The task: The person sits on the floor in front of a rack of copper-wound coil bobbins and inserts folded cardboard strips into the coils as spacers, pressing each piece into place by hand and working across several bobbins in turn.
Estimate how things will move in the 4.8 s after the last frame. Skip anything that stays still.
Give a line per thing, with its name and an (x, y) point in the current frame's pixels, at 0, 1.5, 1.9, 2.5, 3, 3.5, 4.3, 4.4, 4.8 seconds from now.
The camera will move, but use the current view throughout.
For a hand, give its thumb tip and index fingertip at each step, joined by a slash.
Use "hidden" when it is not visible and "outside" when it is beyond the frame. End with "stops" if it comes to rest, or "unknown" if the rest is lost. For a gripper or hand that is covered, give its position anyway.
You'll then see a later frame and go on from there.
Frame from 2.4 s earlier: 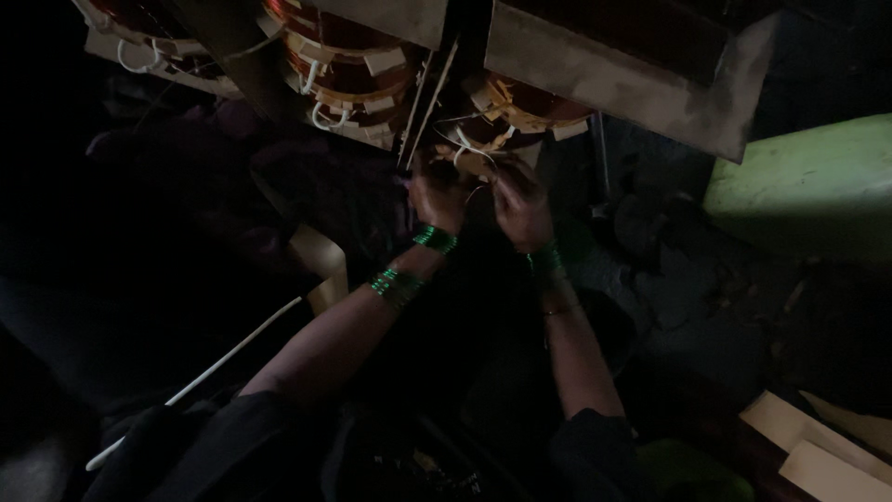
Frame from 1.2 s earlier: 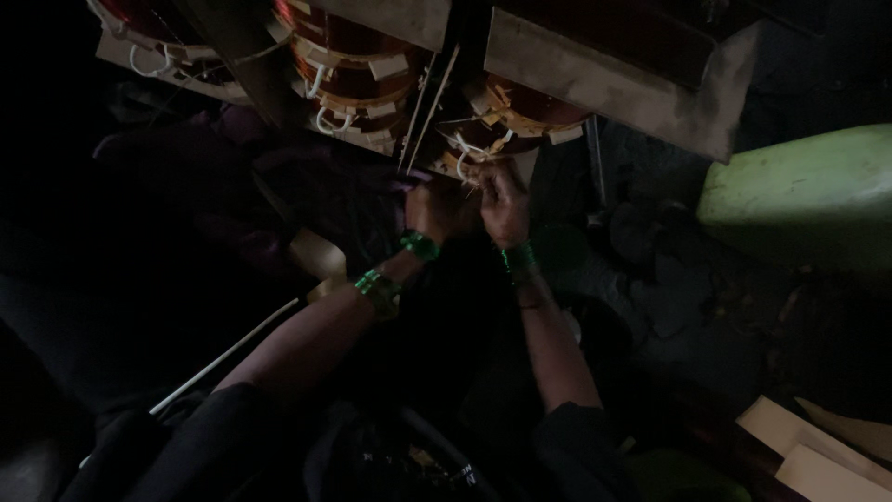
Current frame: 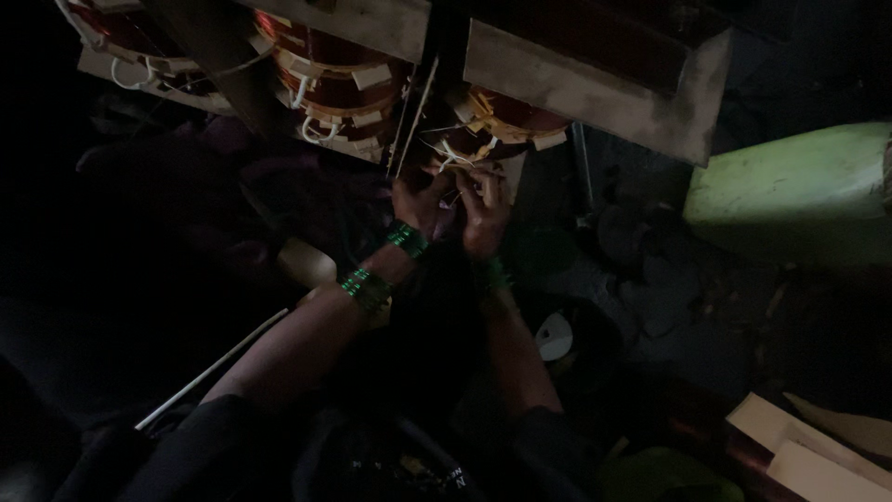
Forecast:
narrow tan paper strip: (457, 167) (458, 175) (467, 167) (443, 186) (448, 177) (457, 167) (447, 174) stops
right hand: (462, 181)/(461, 165) (463, 182)/(469, 175) (465, 187)/(468, 168) (453, 182)/(451, 169) (460, 192)/(467, 178) (465, 192)/(470, 170) (470, 201)/(474, 190) (510, 225)/(518, 215) (535, 261)/(544, 259)

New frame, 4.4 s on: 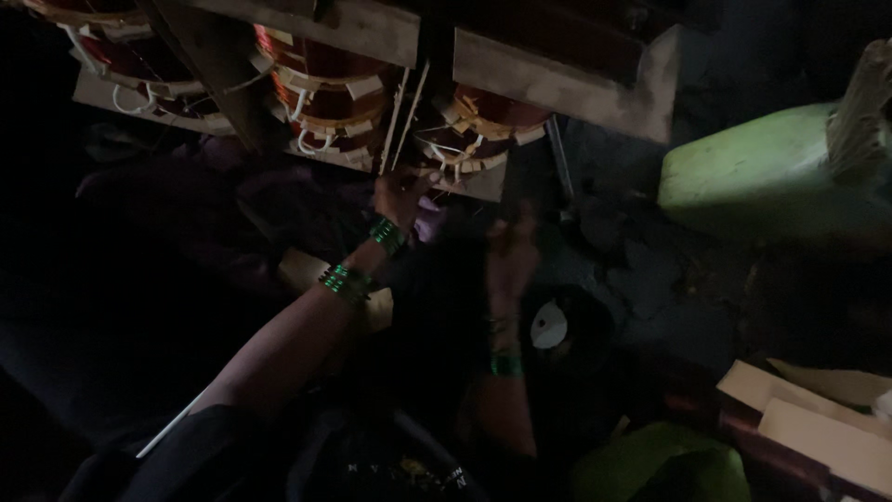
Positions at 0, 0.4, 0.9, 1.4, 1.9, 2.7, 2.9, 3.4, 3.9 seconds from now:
narrow tan paper strip: (438, 180) (432, 183) (429, 183) (426, 180) (424, 169) stops
left hand: (440, 173)/(422, 170) (436, 176)/(421, 170) (422, 184)/(414, 175) (429, 174)/(425, 172) (447, 194)/(451, 175) (452, 180)/(454, 173) (449, 178)/(450, 173) (447, 180)/(447, 173) (440, 176)/(433, 181)
right hand: (499, 222)/(506, 212) (524, 256)/(533, 254) (517, 251)/(533, 249) (440, 192)/(457, 172) (441, 177)/(445, 164) (460, 201)/(470, 188) (447, 202)/(455, 188) (454, 188)/(465, 158) (438, 213)/(454, 180)

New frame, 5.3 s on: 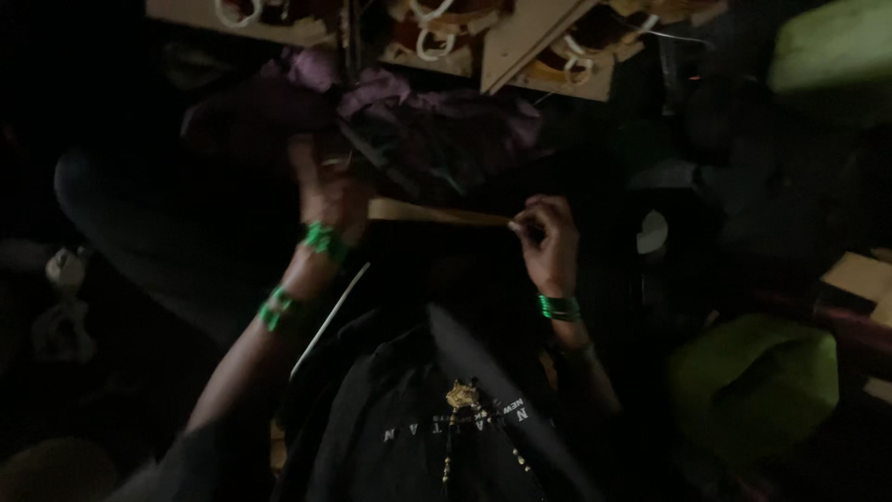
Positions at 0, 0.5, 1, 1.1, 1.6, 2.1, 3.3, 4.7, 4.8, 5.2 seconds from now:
wide tan cardboard strip: (390, 211) (452, 183) (483, 207) (462, 213) (355, 181) stops
folded tan cardboard strip: (467, 218) (547, 220) (548, 223) (556, 213) (560, 222) (566, 235) (569, 233) (452, 182) (450, 184) (435, 188)
left hand: (384, 198)/(364, 177) (503, 205)/(507, 194) (510, 192)/(512, 186) (495, 188)/(495, 180) (534, 212)/(526, 183) (520, 208)/(540, 204) (543, 231)/(546, 226) (454, 146)/(455, 146) (459, 140)/(462, 136) (439, 139)/(450, 128)
right hand: (517, 220)/(521, 218) (588, 218)/(587, 214) (605, 226)/(592, 224) (610, 228)/(595, 229) (606, 237)/(604, 225) (599, 253)/(598, 248) (609, 218)/(605, 223) (557, 169)/(572, 134) (521, 169)/(526, 140) (509, 151)/(486, 137)

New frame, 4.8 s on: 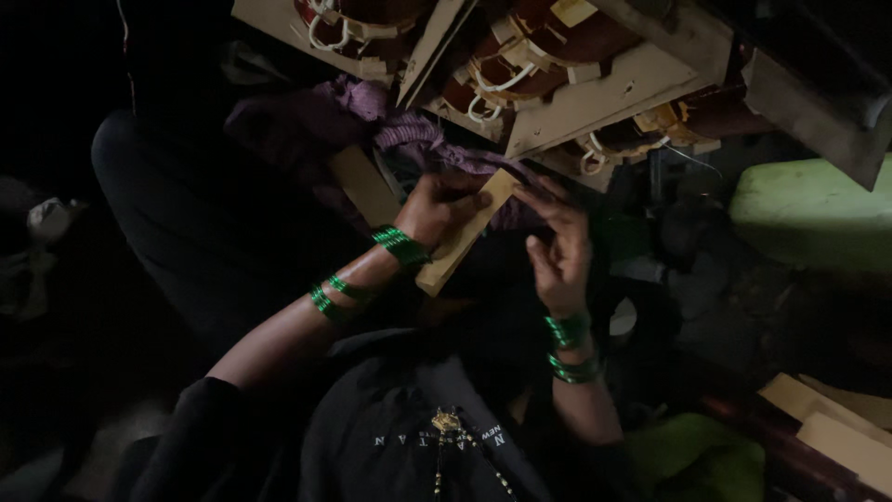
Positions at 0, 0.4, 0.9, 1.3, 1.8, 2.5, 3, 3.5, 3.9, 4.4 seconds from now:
folded tan cardboard strip: (467, 231) (452, 232) (465, 201) (470, 195) (449, 169) (460, 159) (464, 148) (458, 126) stops
left hand: (485, 198)/(486, 195) (467, 192)/(476, 186) (462, 159)/(465, 133) (450, 133)/(459, 119) (453, 114)/(452, 96) (450, 118)/(449, 99) (453, 112)/(450, 99) (440, 108)/(449, 101) (444, 139)/(465, 122) (428, 130)/(430, 115)
right hand: (535, 234)/(545, 212) (523, 217)/(508, 201) (500, 184)/(503, 178) (480, 163)/(482, 148) (468, 130)/(458, 109) (481, 131)/(461, 131) (468, 129)/(462, 108) (461, 114)/(452, 106) (470, 127)/(466, 109) (469, 125)/(472, 106)

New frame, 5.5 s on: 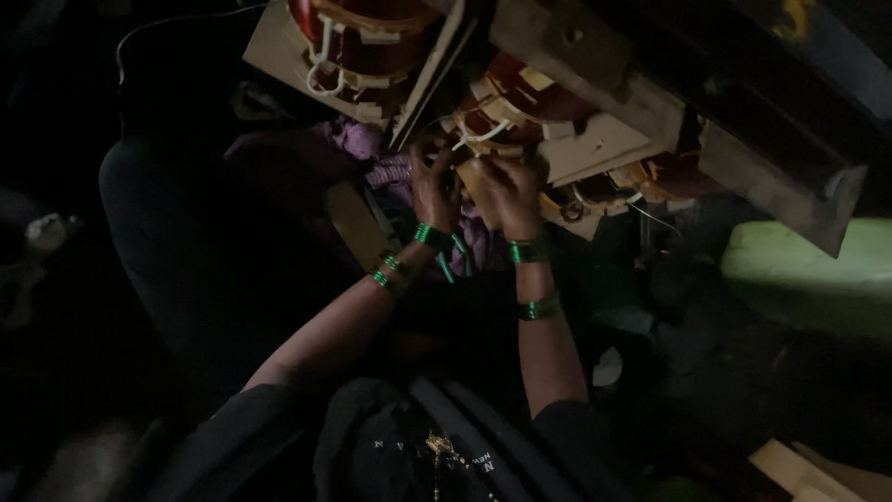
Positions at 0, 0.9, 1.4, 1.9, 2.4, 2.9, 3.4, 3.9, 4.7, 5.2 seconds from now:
folded tan cardboard strip: (475, 187) (470, 160) (469, 160) (472, 164) (460, 183) (457, 179) (452, 190) (438, 164) (443, 165) (452, 164)
left hand: (448, 164)/(449, 149) (460, 171)/(460, 161) (455, 162)/(453, 151) (468, 165)/(465, 172) (450, 172)/(461, 189) (460, 184)/(453, 186) (449, 164)/(447, 173) (454, 160)/(458, 154) (449, 173)/(451, 156) (449, 164)/(449, 145)
right hand: (479, 167)/(476, 166) (476, 170)/(471, 157) (479, 168)/(477, 148) (483, 165)/(470, 156) (481, 165)/(468, 155) (473, 165)/(464, 154) (470, 174)/(473, 163) (473, 163)/(485, 160) (458, 170)/(459, 154) (462, 168)/(458, 157)

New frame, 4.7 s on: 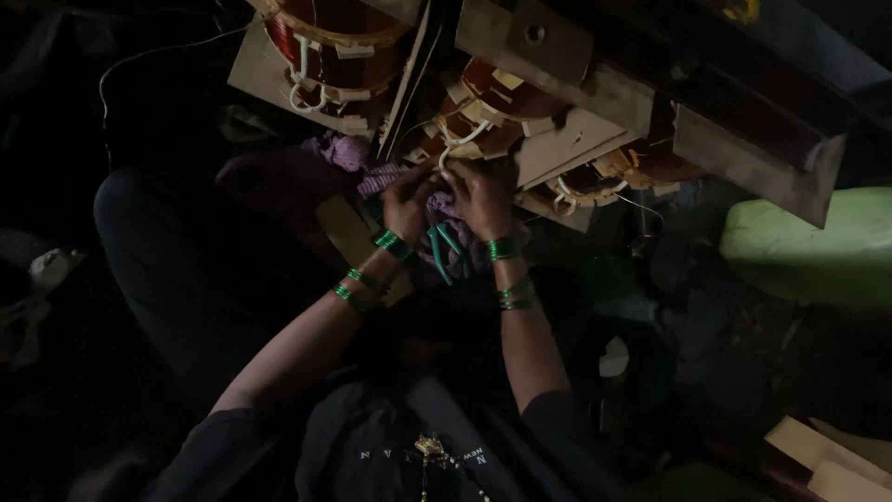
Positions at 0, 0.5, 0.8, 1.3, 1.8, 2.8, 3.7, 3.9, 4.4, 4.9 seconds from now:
left hand: (436, 178)/(437, 161) (434, 169)/(433, 150) (431, 164)/(430, 159) (454, 182)/(442, 167) (434, 157)/(427, 166) (431, 164)/(433, 153) (434, 188)/(426, 175) (433, 189)/(419, 174) (432, 159)/(443, 141) (452, 166)/(449, 161)
right hand: (445, 174)/(445, 158) (448, 172)/(443, 161) (448, 170)/(443, 160) (448, 174)/(446, 161) (443, 185)/(451, 160) (445, 169)/(442, 151) (443, 168)/(440, 160) (441, 169)/(440, 160) (448, 170)/(456, 150) (462, 173)/(474, 167)

